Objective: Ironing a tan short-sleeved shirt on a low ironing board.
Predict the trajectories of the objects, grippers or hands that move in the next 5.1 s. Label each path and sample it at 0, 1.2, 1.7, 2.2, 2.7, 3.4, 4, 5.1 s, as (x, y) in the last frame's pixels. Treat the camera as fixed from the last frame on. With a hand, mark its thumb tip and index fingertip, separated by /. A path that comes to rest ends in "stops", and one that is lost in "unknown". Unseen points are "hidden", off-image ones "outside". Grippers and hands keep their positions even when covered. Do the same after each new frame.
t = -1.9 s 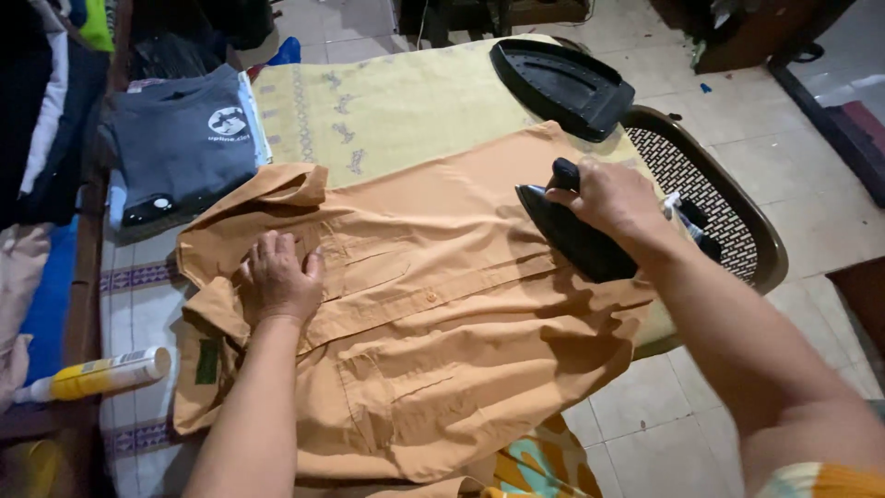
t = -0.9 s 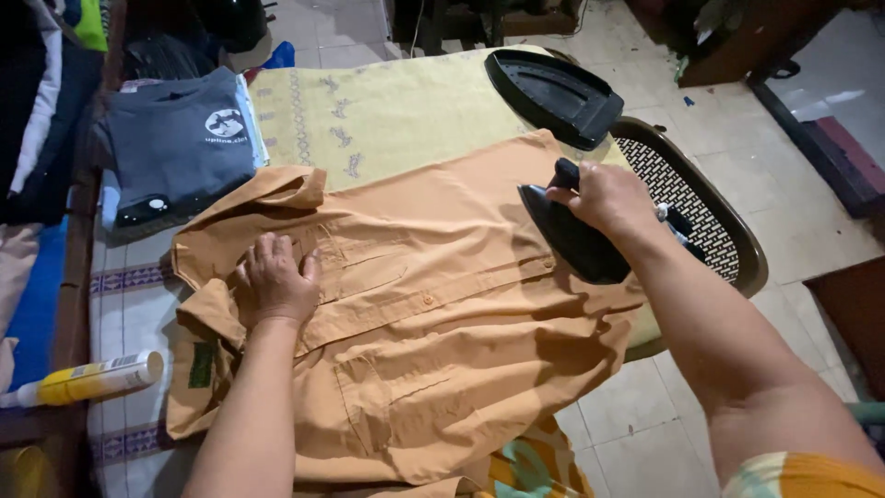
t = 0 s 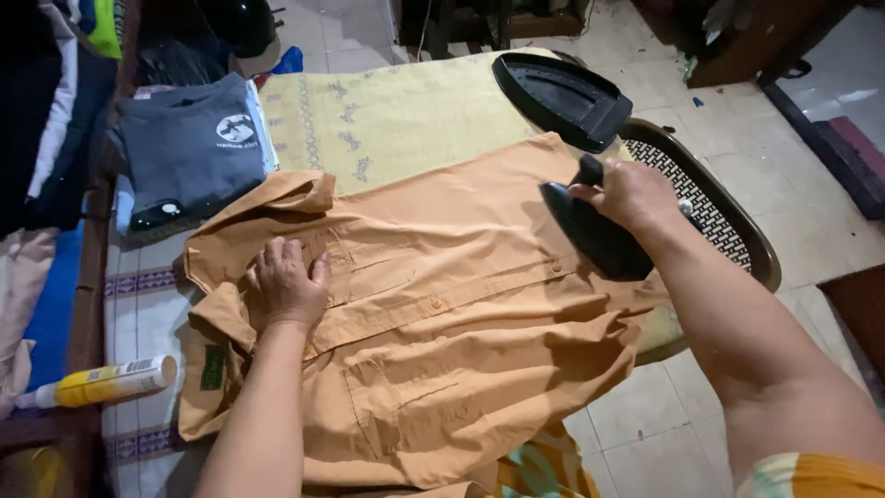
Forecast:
black clothes iron: (602, 230) (576, 185) (611, 244) (566, 215) (553, 202) (531, 196) (497, 194) (458, 192)
right hand: (567, 201)/(600, 188) (551, 138)/(591, 133) (579, 206)/(620, 207) (536, 179)/(559, 167) (523, 166)/(552, 152) (502, 167)/(534, 148) (465, 160)/(490, 143) (428, 174)/(455, 151)

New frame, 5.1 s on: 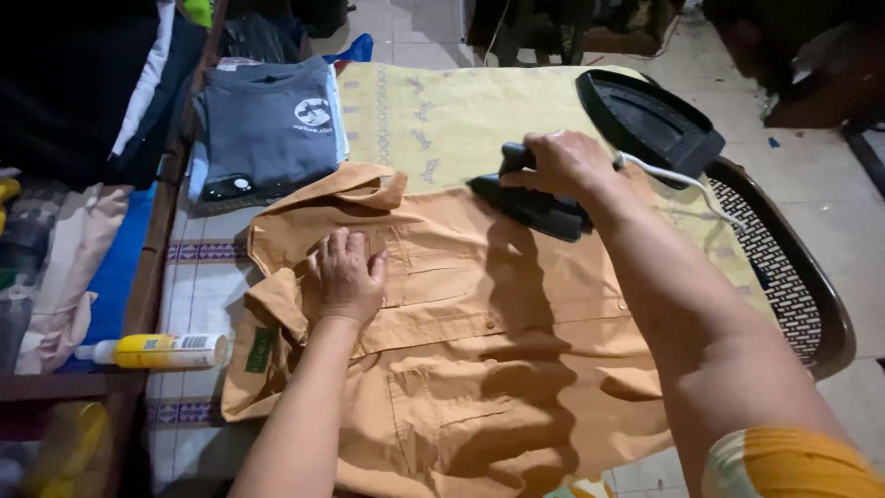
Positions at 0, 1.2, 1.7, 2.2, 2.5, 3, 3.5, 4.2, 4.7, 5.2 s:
black clothes iron: (532, 201) (497, 200) (604, 202) (631, 241) (643, 234) (686, 194) (672, 115) stops
left hand: (383, 254)/(362, 244) (388, 256)/(364, 245) (387, 254)/(363, 242) (386, 254)/(362, 242) (384, 254)/(360, 240) (387, 253)/(362, 242) (388, 253)/(362, 238) (390, 253)/(361, 239) (359, 248)/(340, 237) (402, 336)/(378, 317)
right hand: (505, 179)/(535, 158) (469, 187)/(488, 157) (580, 176)/(610, 157) (603, 214)/(616, 186) (619, 205)/(647, 184) (660, 153)/(700, 153) (667, 91)/(693, 59) (667, 94)/(692, 77) (702, 227)/(698, 223) (658, 248)/(692, 249)

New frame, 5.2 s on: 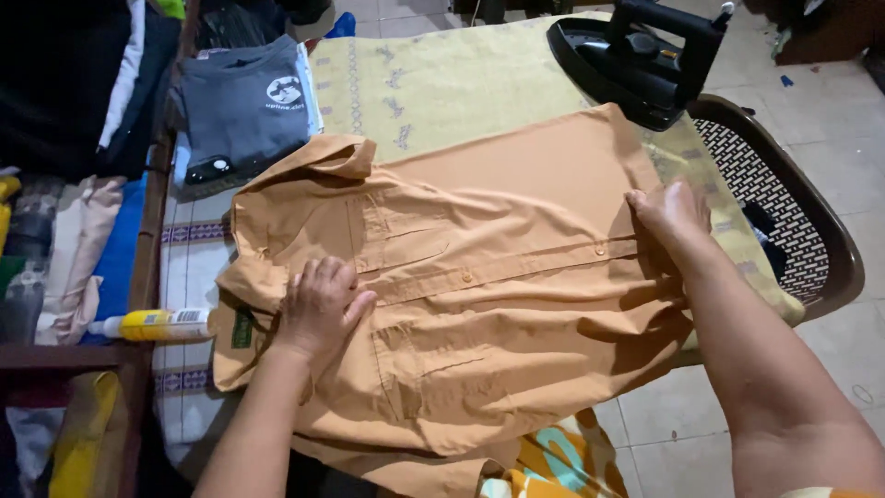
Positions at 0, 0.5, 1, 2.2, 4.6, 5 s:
tan short-sleeved shirt: (459, 285) (475, 288) (477, 292) (571, 306) (581, 278) (599, 261)
left hand: (373, 299)/(350, 283) (333, 288)/(308, 297) (267, 243)/(243, 237) (418, 293)/(403, 250) (430, 145)/(426, 136) (444, 137)/(436, 126)
right hand: (630, 198)/(667, 197) (663, 206)/(677, 207) (655, 181)/(662, 199) (770, 225)/(819, 227) (836, 179)/(871, 179) (831, 109)/(859, 114)

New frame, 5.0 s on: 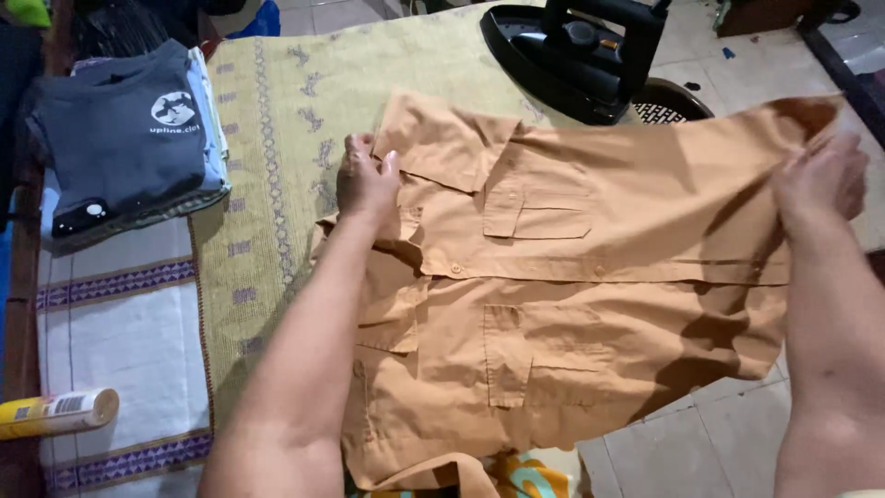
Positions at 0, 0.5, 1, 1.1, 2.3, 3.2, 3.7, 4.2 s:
black clothes iron: (581, 55) (581, 55) (581, 55) (581, 55) (581, 55) (581, 55) (591, 56) (545, 93)
tan short-sleeved shirt: (560, 277) (547, 275) (538, 253) (538, 254) (530, 278) stops
left hand: (387, 153)/(377, 141) (371, 219)/(330, 195) (357, 253)/(330, 255) (364, 261)/(341, 268) (369, 229)/(371, 225) (385, 231)/(384, 216) (382, 230)/(381, 213) (378, 235)/(379, 219)
right hand: (782, 106)/(808, 111) (783, 268)/(803, 286) (797, 311)/(721, 315) (767, 294)/(720, 288) (556, 166)/(549, 165) outside (581, 22)/outside (525, 42)/(546, 5)

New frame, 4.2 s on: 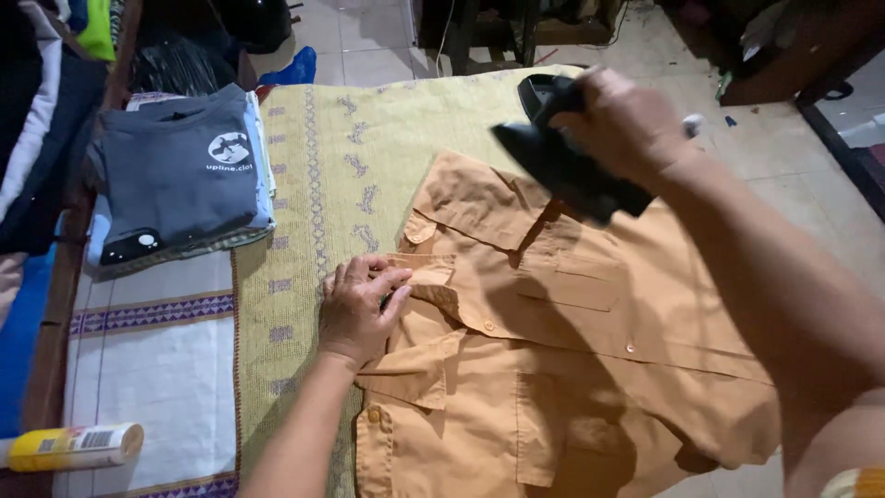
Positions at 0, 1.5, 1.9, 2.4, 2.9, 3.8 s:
black clothes iron: (578, 163) (510, 197) (539, 227) (494, 216) (515, 242) (577, 236)
right hand: (559, 114)/(580, 83) (479, 153)/(512, 132) (505, 188)/(536, 168) (465, 186)/(490, 163) (482, 216)/(508, 187) (547, 191)/(587, 171)

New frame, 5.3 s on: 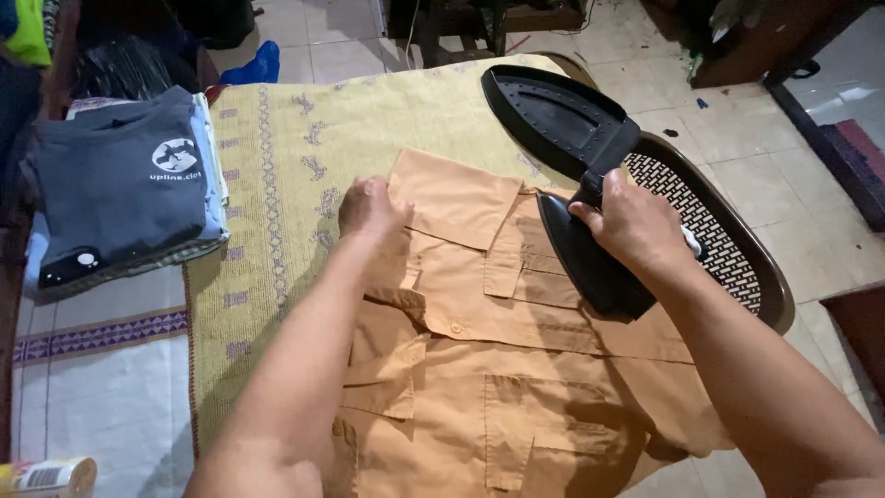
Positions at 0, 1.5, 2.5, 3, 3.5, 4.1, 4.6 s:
black clothes iron: (597, 255) (514, 227) (520, 185) (526, 218) (510, 170) (482, 231) (440, 170)
tan short-sleeved shirt: (519, 339) (506, 340) (491, 344) (504, 349) (482, 338) stops
left hand: (412, 203)/(380, 181) (390, 281)/(375, 236) (383, 274)/(347, 245) (358, 293)/(350, 295) (356, 298)/(349, 272) (352, 300)/(343, 276) (352, 298)/(339, 274)
right hand: (568, 212)/(615, 195) (484, 178)/(523, 157) (498, 131)/(542, 111) (494, 168)/(536, 152) (490, 120)/(530, 102) (453, 195)/(486, 170) (405, 124)/(433, 96)

